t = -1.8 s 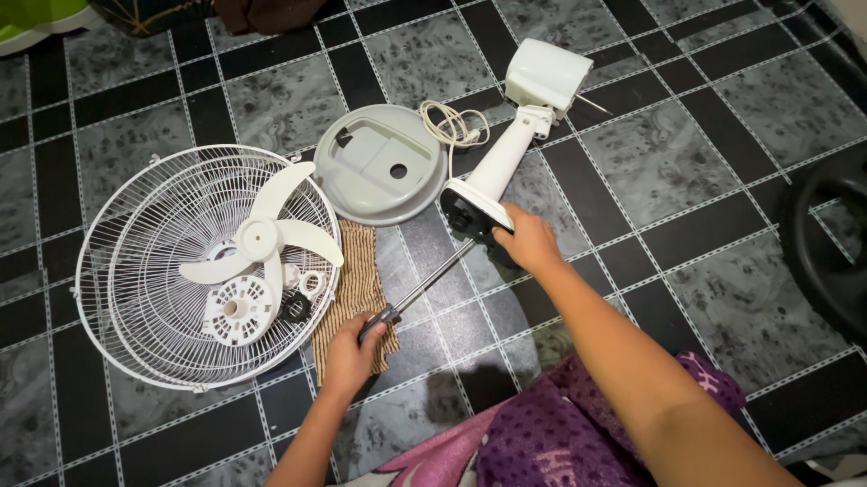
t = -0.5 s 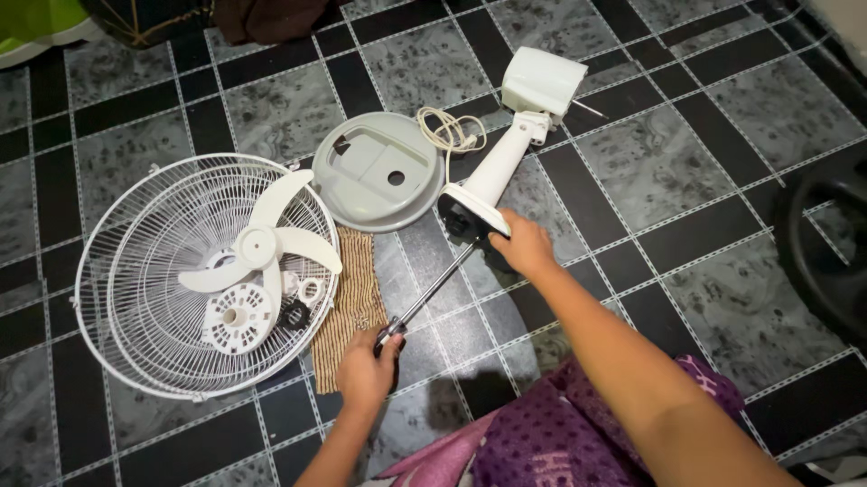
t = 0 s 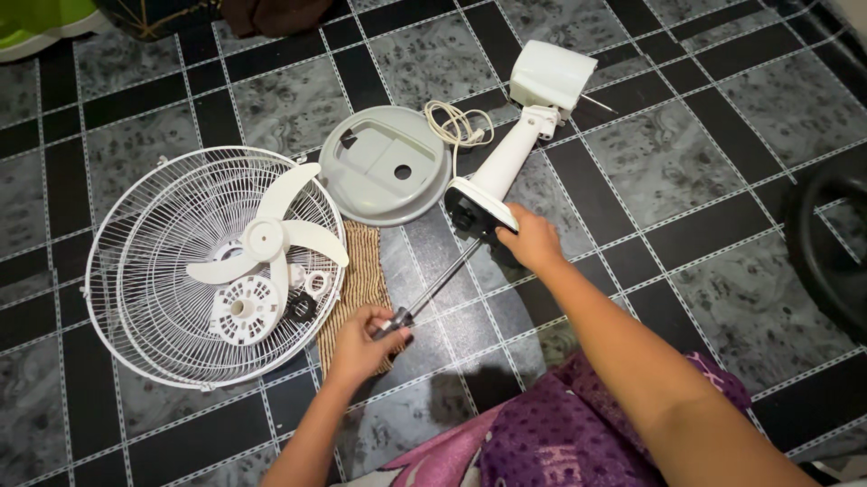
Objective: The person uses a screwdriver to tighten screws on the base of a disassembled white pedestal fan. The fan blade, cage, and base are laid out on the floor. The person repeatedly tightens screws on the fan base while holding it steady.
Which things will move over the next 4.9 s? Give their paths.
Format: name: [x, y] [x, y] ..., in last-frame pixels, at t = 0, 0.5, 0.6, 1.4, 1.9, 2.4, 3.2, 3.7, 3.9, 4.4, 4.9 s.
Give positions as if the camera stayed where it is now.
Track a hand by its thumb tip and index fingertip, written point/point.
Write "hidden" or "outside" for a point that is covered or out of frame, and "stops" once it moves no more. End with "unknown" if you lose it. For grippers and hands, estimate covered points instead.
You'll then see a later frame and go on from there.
long screwdriver with black handle: [424, 298] [432, 301] [432, 302] [441, 304] [439, 305] [438, 309] [445, 303] [433, 314] [411, 328] [324, 330] [298, 304]
left hand: [400, 327]/[390, 319] [415, 338]/[410, 340] [412, 337]/[407, 340] [411, 327]/[418, 336] [414, 330]/[428, 345] [414, 327]/[432, 343] [415, 328]/[429, 346] [402, 338]/[409, 360] [368, 350]/[369, 372] [280, 350]/[275, 357] [264, 333]/[268, 347]
right hand: [498, 231]/[503, 208] [498, 229]/[503, 207] [498, 230]/[503, 208] [497, 228]/[504, 208] [498, 229]/[503, 207] [486, 242]/[491, 235] [490, 234]/[485, 236] [479, 237]/[478, 236] [463, 246]/[463, 248] [404, 265]/[407, 258] [380, 301]/[376, 289]

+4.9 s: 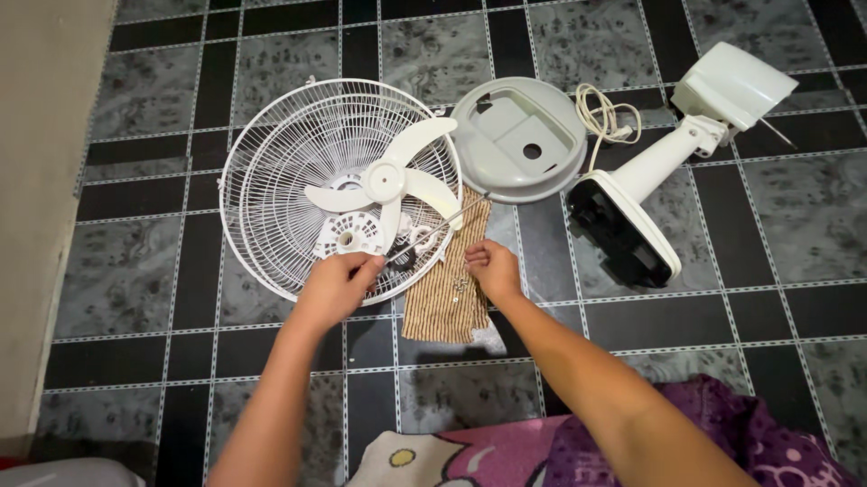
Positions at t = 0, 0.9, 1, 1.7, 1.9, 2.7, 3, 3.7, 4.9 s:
long screwdriver with black handle: [413, 243] [466, 254] [476, 259] [505, 237] [507, 238] [509, 224] [510, 224] [511, 218] [516, 224]
white fan stand with motor housing: [664, 157] [661, 153] [658, 152] [662, 133] stops
left hand: [380, 260]/[375, 274] [433, 268]/[426, 274] [445, 275]/[438, 276] [484, 270]/[470, 251] [488, 268]/[474, 248] [486, 258]/[475, 236] [487, 258]/[476, 235] [481, 250]/[482, 225] [497, 257]/[476, 250]
right hand: [469, 267]/[470, 255] [580, 220]/[608, 177] [578, 229]/[615, 184] [616, 199]/[646, 184] [611, 204]/[644, 189] [611, 206]/[643, 193] [611, 206]/[642, 194] [609, 211]/[642, 190] [612, 220]/[643, 191]

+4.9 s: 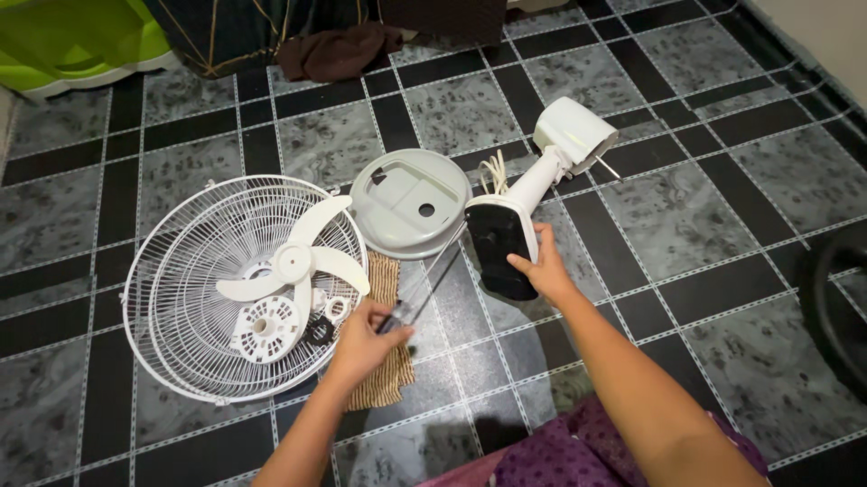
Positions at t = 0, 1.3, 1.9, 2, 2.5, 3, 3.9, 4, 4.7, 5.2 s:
long screwdriver with black handle: [419, 281] [407, 278] [399, 276] [407, 282] [406, 280] [404, 280] [407, 284] [408, 283] [412, 285] [412, 292]
left hand: [406, 315]/[388, 312] [375, 304]/[379, 321] [370, 304]/[365, 301] [368, 300]/[376, 312] [369, 301]/[367, 317] [377, 317]/[365, 322] [380, 312]/[377, 325] [385, 312]/[362, 310] [376, 306]/[387, 325] [382, 309]/[389, 323]
right hand: [508, 258]/[526, 229] [502, 253]/[519, 228] [497, 213]/[514, 202] [498, 213]/[515, 202] [501, 211]/[518, 201] [505, 212]/[521, 201] stops

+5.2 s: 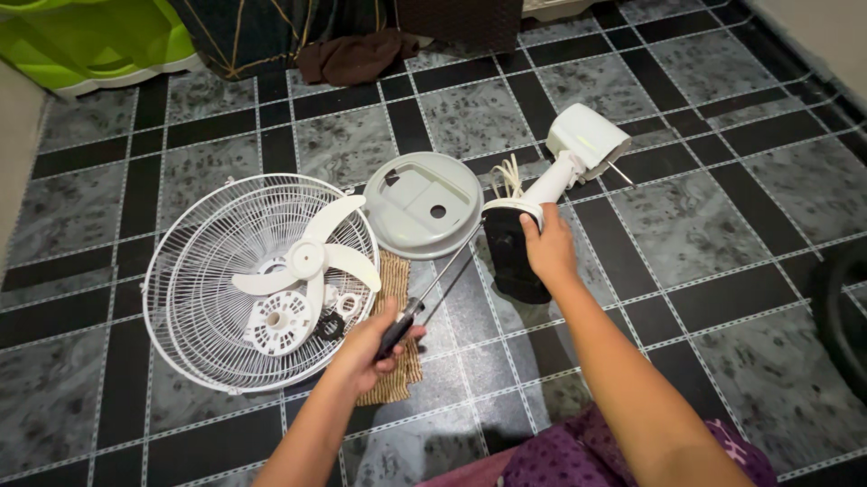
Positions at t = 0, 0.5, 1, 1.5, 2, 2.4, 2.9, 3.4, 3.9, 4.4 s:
long screwdriver with black handle: [428, 291] [431, 293] [428, 283] [431, 290] [429, 289] [432, 287] [431, 288] [458, 209] [464, 170] [462, 168]
left hand: [399, 306]/[405, 321] [402, 316]/[404, 329] [408, 320]/[382, 305] [387, 313]/[406, 336] [396, 304]/[407, 328] [420, 323]/[417, 330] [417, 326]/[412, 330] [465, 266]/[453, 260] [488, 221]/[467, 218] [488, 215]/[468, 213]

